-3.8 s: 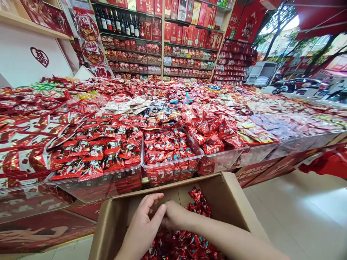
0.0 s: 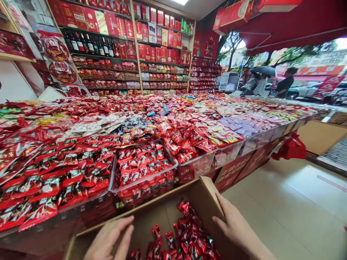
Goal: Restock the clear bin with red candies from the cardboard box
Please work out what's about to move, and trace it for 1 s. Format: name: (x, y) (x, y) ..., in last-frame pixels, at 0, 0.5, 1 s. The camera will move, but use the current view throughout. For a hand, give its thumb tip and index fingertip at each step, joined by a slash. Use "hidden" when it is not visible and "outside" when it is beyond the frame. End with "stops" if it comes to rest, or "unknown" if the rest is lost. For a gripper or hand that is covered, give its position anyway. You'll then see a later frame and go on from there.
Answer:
open cardboard box: (157, 231) outside outside
left hand: (127, 231)/(128, 217) outside outside
right hand: (217, 215)/(214, 193) (231, 224)/(220, 202) (259, 256)/(232, 216)

